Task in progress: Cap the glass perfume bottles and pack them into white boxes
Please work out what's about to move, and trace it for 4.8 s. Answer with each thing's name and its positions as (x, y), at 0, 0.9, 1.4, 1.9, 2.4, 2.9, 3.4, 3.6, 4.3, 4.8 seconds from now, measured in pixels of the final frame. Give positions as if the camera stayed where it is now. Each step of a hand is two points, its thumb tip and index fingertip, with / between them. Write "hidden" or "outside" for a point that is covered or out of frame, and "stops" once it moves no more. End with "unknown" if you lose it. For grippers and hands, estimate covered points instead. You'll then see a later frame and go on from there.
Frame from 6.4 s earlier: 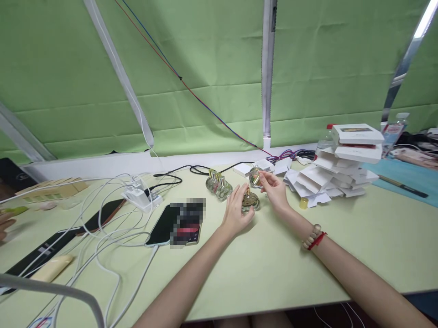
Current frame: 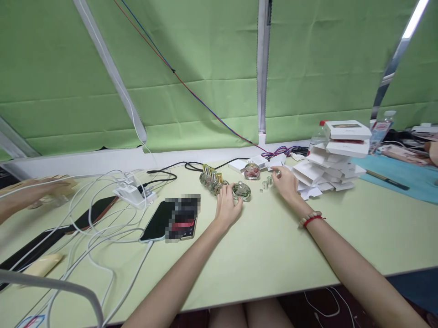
right hand: (275, 173)/(270, 169) (261, 184)/(260, 186) (255, 179)/(253, 180) (247, 183)/(244, 180) (246, 183)/(244, 181) (246, 183)/(243, 181) (257, 174)/(254, 175) (259, 183)/(254, 178) (271, 182)/(269, 177) (262, 181)/(266, 181)

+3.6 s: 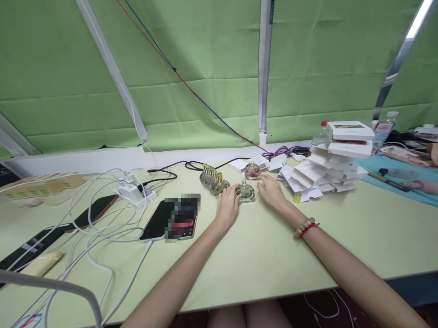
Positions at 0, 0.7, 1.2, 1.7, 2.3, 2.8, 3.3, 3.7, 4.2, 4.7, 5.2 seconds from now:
green glass perfume bottle: (246, 192) (246, 193) (246, 192) (246, 192) (247, 193) (249, 195) (249, 196) (248, 196) (245, 194) (234, 188) (229, 188)
silver bottle cap: hidden (268, 183) (268, 181) (266, 183) (250, 174) (247, 182) (248, 183) (247, 183) (245, 184) (233, 179) (229, 180)
left hand: (239, 194)/(240, 186) (239, 195)/(240, 186) (240, 194)/(241, 186) (240, 194)/(241, 187) (240, 193)/(243, 186) (243, 195)/(245, 188) (243, 195)/(244, 187) (243, 196)/(244, 188) (242, 195)/(243, 188) (232, 192)/(229, 182) (243, 201)/(247, 199)
right hand: (260, 183)/(255, 178) (272, 182)/(269, 177) (263, 181)/(266, 181) (266, 187)/(264, 182) (254, 173)/(248, 166) (246, 182)/(241, 178) (247, 185)/(244, 180) (247, 183)/(243, 181) (245, 187)/(241, 179) (247, 194)/(241, 185) (246, 202)/(235, 194)

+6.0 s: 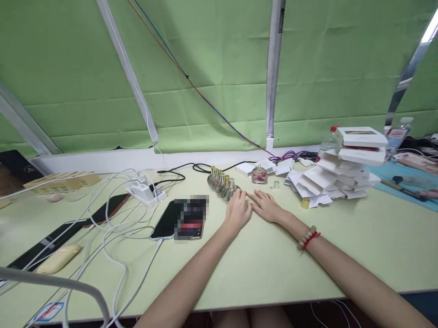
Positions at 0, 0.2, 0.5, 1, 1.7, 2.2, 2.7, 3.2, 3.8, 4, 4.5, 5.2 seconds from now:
pink glass perfume bottle: (259, 175) (259, 175) (259, 175) (259, 175) (259, 175) (259, 175) (259, 175) (259, 176) (259, 177) (258, 178) (256, 184) (254, 191)
left hand: (247, 203)/(249, 198) (246, 203)/(247, 197) (245, 203)/(246, 196) (248, 204)/(250, 202) (249, 205)/(250, 204) (246, 205)/(248, 202) (246, 205)/(247, 202) (246, 205)/(247, 202) (246, 205)/(246, 201) (244, 203)/(244, 199) (243, 203)/(243, 198) (249, 202)/(247, 185)
right hand: (250, 203)/(248, 194) (251, 204)/(249, 195) (251, 204)/(248, 195) (251, 204)/(249, 195) (251, 204)/(248, 195) (252, 201)/(250, 193) (266, 189)/(263, 178) (267, 189)/(264, 179) (267, 191)/(260, 182) (265, 193)/(258, 183) (262, 191)/(258, 192) (270, 185)/(266, 186)

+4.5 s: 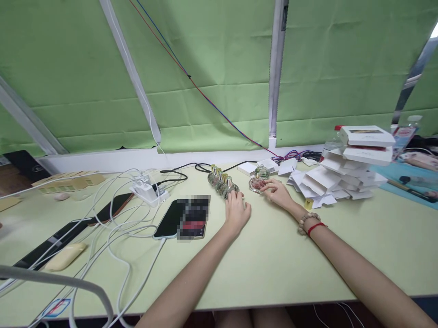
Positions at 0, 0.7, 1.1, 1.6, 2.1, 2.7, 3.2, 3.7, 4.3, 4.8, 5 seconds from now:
pink glass perfume bottle: (258, 184) (256, 191) (256, 191) (257, 196) (259, 198) (257, 196) stops
yellow translucent cap: (308, 204) (308, 204) (308, 204) (308, 204) (308, 204) (308, 204) (308, 204) (298, 198) (283, 188) stops
pile of open white boxes: (337, 179) (337, 179) (337, 179) (337, 179) (337, 179) (339, 176) (344, 172) (339, 173) (339, 173) (347, 175) (351, 179)
left hand: (245, 203)/(245, 197) (251, 202)/(249, 185) (252, 202)/(250, 184) (254, 197)/(252, 194) (252, 197)/(254, 192) (257, 201)/(251, 203) (257, 200)/(252, 202) (251, 201)/(252, 193) stops
right hand: (264, 191)/(260, 192) (272, 185)/(268, 186) (257, 197)/(254, 185) (275, 183)/(273, 182) (274, 190)/(270, 188) (296, 185)/(292, 171) (305, 176)/(305, 169) (288, 198)/(288, 192) (273, 190)/(270, 178) (304, 185)/(305, 171) (309, 178)/(311, 172)

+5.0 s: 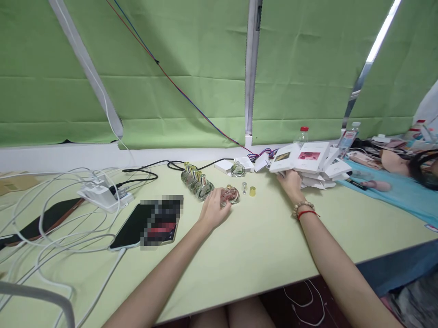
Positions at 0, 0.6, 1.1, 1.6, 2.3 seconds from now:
white box with gold picture: (284, 158) (284, 158) (249, 181) (254, 182) (291, 153)
pile of open white boxes: (311, 176) (303, 164) (311, 173) stops
right hand: (279, 176)/(281, 170) (273, 173)/(274, 164) (246, 188)/(250, 175) (252, 186)/(260, 173) (281, 163)/(303, 152)

